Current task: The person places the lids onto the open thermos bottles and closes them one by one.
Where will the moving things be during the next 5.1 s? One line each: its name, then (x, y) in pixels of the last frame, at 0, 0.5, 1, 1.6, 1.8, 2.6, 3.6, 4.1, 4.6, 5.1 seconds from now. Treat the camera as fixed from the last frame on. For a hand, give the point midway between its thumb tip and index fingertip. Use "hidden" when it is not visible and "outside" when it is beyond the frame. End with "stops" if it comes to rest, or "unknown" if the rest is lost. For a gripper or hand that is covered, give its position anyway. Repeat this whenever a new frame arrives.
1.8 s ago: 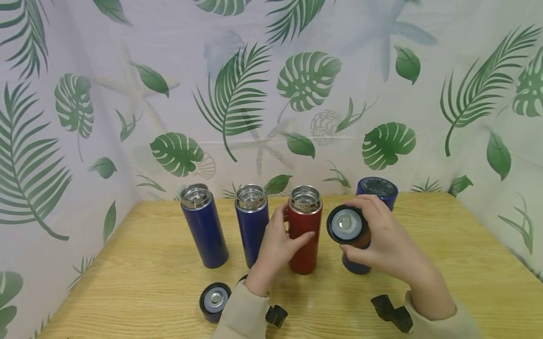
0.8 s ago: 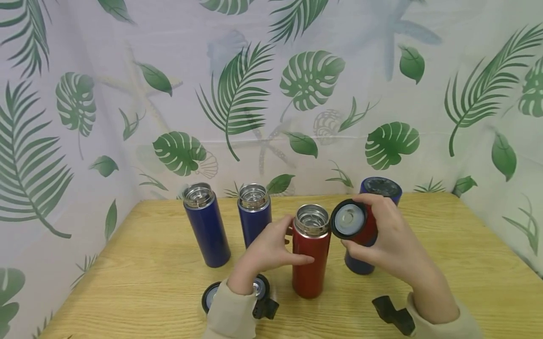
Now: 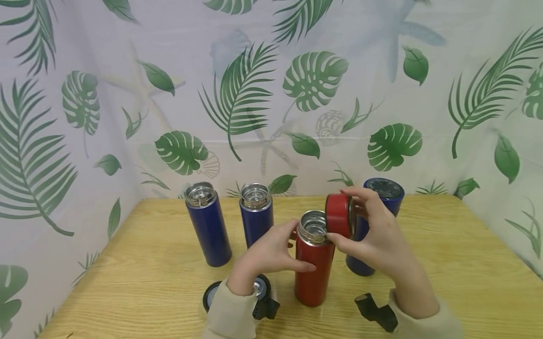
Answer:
red lid with steel top: (340, 217) (324, 218) (319, 222) stops
left hand: (318, 241) (321, 240) (321, 239) (321, 229) (320, 226) (320, 226) (320, 227) stops
right hand: (340, 210) (326, 215) (320, 219) (319, 221) (320, 217) (320, 214) (325, 212) (323, 213) (326, 211) (322, 213)

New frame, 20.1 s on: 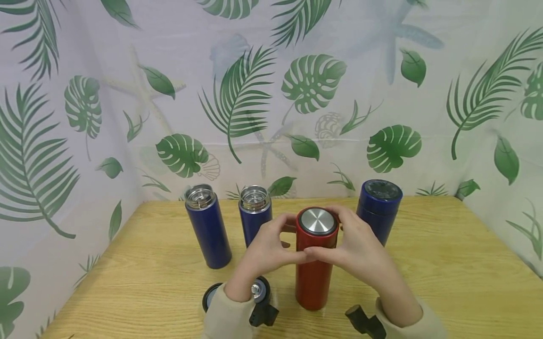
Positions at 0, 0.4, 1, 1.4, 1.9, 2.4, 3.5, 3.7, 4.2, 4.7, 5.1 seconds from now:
red thermos bottle: (314, 266) (313, 265) (317, 244) (316, 237) stops
red lid with steel top: (317, 226) (317, 225) (321, 204) (319, 199) stops
left hand: (314, 231) (309, 227) (303, 222) (302, 222) (303, 222) (305, 222) (269, 253) (262, 254) (258, 253) (253, 250) (249, 247)
right hand: (318, 224) (318, 223) (321, 204) (320, 198) (322, 198) (326, 205) (306, 235) (299, 234) (276, 226) (262, 242) (258, 252)

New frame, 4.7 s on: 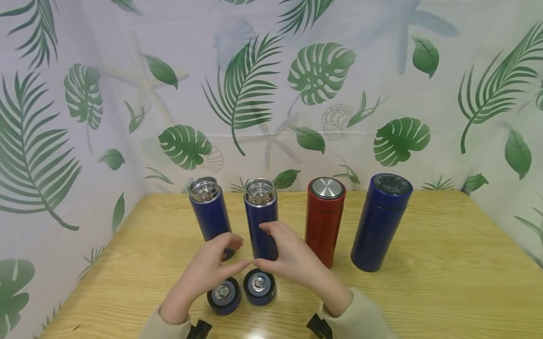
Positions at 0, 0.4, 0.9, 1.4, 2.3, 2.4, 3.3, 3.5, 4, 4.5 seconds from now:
dark blue thermos lid: (260, 287) (260, 287) (260, 287) (260, 287) (261, 284) (262, 281) (282, 259) (283, 254) (288, 241) (300, 230)
left hand: (258, 244) (254, 242) (253, 242) (254, 242) (257, 234) (256, 231) (263, 201) (263, 197) (265, 197) (269, 200)
right hand: (267, 236) (263, 247) (259, 259) (260, 270) (268, 272) (269, 270) (284, 250) (286, 246) (291, 233) (302, 223)

